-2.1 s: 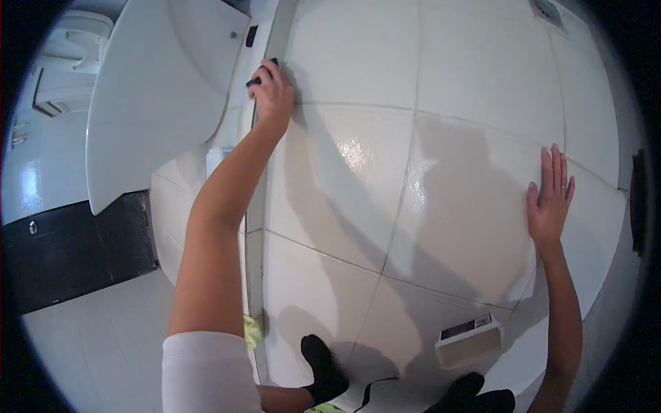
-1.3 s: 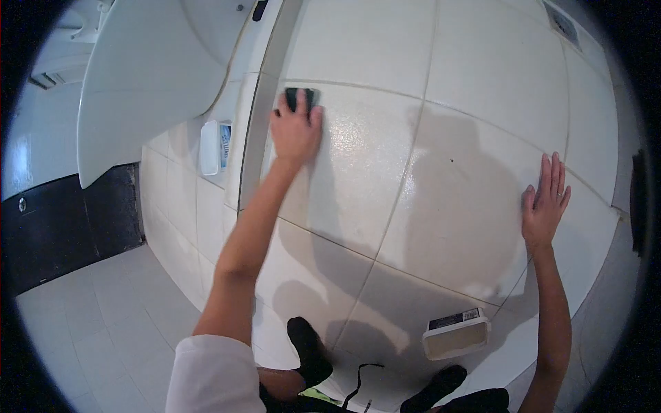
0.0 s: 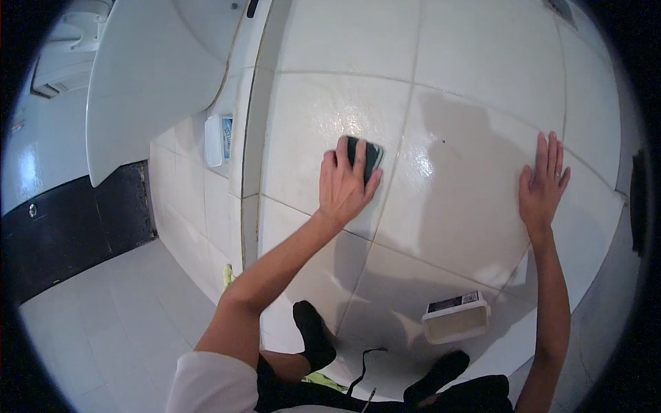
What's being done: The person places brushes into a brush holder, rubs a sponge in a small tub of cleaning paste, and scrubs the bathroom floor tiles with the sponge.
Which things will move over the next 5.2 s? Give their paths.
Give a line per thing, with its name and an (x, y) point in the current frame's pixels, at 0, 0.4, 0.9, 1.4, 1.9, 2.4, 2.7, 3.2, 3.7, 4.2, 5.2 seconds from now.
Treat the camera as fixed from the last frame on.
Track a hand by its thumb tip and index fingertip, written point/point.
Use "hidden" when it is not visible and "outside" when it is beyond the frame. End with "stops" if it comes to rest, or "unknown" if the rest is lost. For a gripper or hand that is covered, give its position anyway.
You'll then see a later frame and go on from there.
dark green scouring sponge: (362, 158) (355, 173) (284, 114) (406, 66) (300, 54) (497, 50) (321, 49) (495, 96) (482, 133) (386, 156) (545, 302)
left hand: (376, 171)/(361, 143) (362, 185)/(351, 155) (289, 120)/(277, 101) (412, 78)/(399, 57) (312, 56)/(289, 49) (497, 61)/(492, 40) (333, 54)/(316, 40) (503, 113)/(495, 77) (327, 189)/(332, 161) (326, 185)/(337, 161) (390, 300)/(407, 291)

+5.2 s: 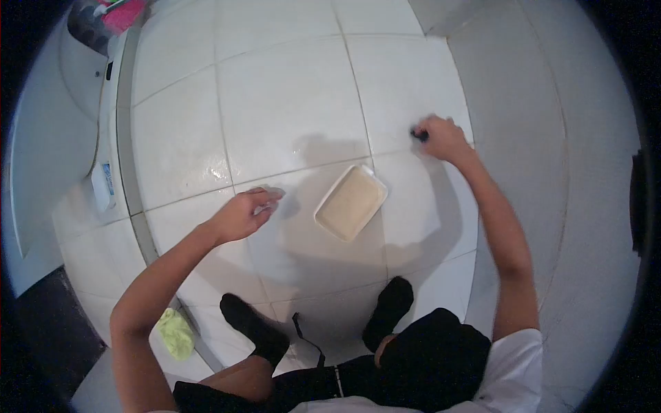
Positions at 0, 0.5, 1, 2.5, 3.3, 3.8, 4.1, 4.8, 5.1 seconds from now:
dark green scouring sponge: (421, 133) (450, 182) (376, 188) (374, 234) (353, 178) (265, 232) (318, 121) (263, 170) (234, 110)
white tub of cleaning paste: (350, 202) (351, 202) (352, 202) (361, 213) (376, 248) stops
left hand: (267, 210)/(278, 197) (317, 213)/(320, 204) (323, 214)/(324, 197) (340, 225)/(339, 206) (314, 237)/(323, 229) (166, 190)/(165, 171) stops
right hand: (426, 143)/(419, 134) (467, 177)/(440, 170) (375, 189)/(367, 192) (385, 240)/(377, 241) (364, 200)/(344, 185) (281, 232)/(266, 212) (303, 133)/(310, 112) (253, 192)/(246, 175) (220, 127)/(222, 106)

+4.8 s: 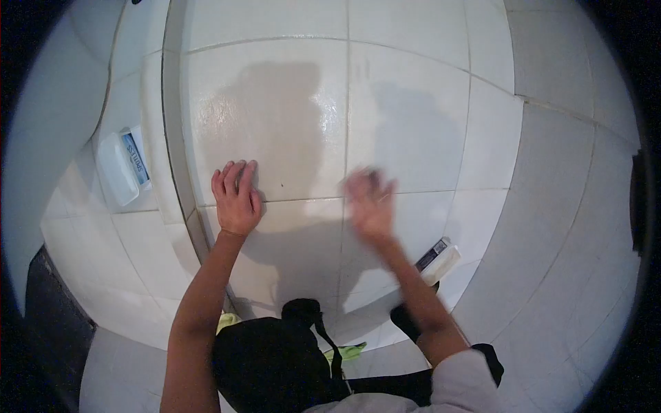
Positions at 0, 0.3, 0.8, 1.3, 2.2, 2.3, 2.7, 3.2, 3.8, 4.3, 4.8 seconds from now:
dark green scouring sponge: (370, 183) (369, 117) (401, 96) (379, 118) (411, 75) (373, 51) (422, 136) (378, 153) (384, 129) (393, 93) (398, 124)
right hand: (354, 202)/(347, 181) (343, 128)/(351, 104) (385, 106)/(388, 84) (360, 133)/(363, 108) (392, 82)/(400, 61) (348, 58)/(364, 38) (401, 147)/(410, 125) (364, 166)/(365, 140) (370, 136)/(374, 116) (377, 109)/(379, 90) (384, 134)/(382, 119)

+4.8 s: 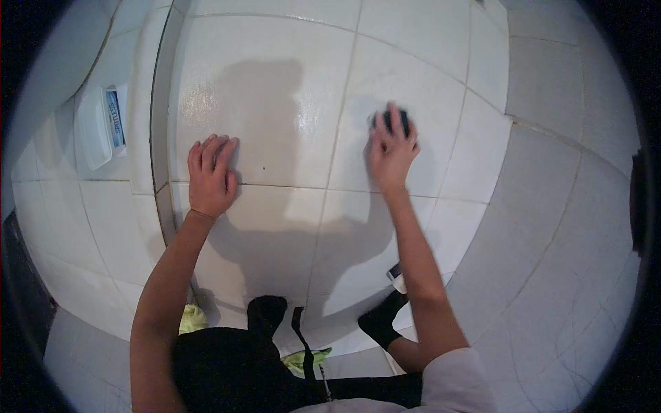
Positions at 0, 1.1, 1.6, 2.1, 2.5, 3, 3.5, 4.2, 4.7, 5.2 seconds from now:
dark green scouring sponge: (391, 124) (456, 139) (482, 123) (482, 113) (492, 115) (489, 75) (495, 90) (500, 158) (498, 169) (469, 111)
right hand: (376, 132)/(376, 116) (442, 142)/(446, 128) (472, 120)/(479, 113) (469, 112)/(476, 101) (480, 103)/(489, 103) (478, 76)/(484, 68) (485, 86)/(491, 81) (492, 159)/(500, 150) (488, 164)/(497, 163) (465, 117)/(480, 104)

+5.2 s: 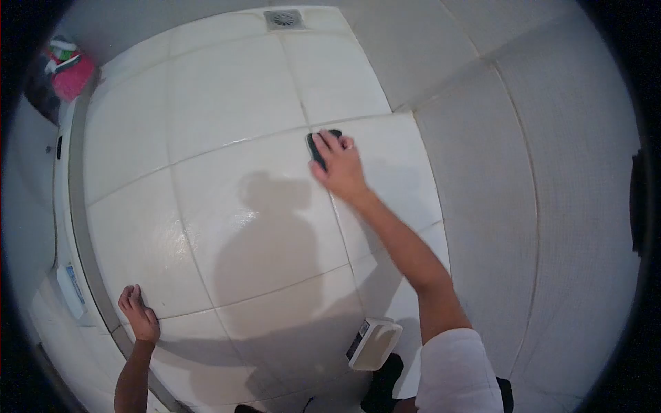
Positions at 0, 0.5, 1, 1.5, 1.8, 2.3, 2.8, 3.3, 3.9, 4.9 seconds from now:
dark green scouring sponge: (325, 147) (434, 220) (387, 238) (495, 234) (469, 282) (511, 280) (625, 253) (585, 222) (559, 210) (427, 198)
left hand: (144, 308)/(135, 286) (144, 311)/(135, 285) (142, 307)/(134, 284) (141, 305)/(134, 283) (166, 321)/(149, 293) (195, 327)/(164, 287) (198, 326)/(160, 288) (198, 325)/(160, 288) (192, 309)/(180, 292) (198, 325)/(162, 289)
right hand: (326, 157)/(332, 130) (421, 218)/(434, 215) (371, 252)/(377, 228) (482, 250)/(485, 231) (460, 295)/(462, 280) (499, 291)/(503, 274) (606, 258)/(619, 235) (572, 244)/(579, 221) (550, 235)/(555, 210) (415, 212)/(430, 194)

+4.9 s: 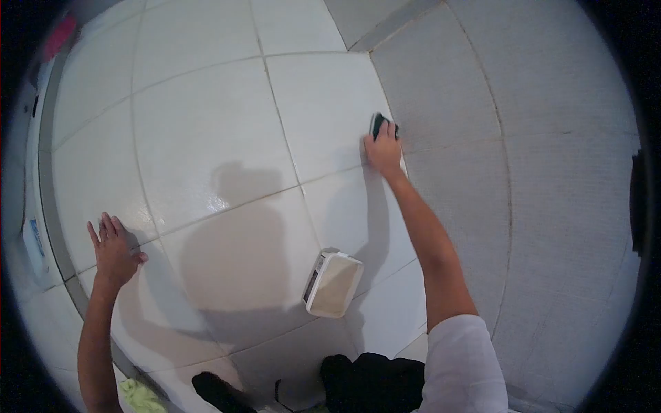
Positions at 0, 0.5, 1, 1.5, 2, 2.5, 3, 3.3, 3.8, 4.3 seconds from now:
dark green scouring sponge: (383, 128) (376, 96) (239, 165) (262, 178) (330, 162) (343, 125) (310, 108) (356, 140) (349, 149) (252, 158)
right hand: (372, 142)/(387, 125) (360, 108)/(372, 94) (241, 185)/(233, 161) (265, 192)/(251, 175) (322, 178)/(321, 158) (334, 135)/(334, 118) (298, 116)/(299, 98) (350, 145)/(348, 129) (340, 158)/(338, 139) (256, 184)/(249, 158)

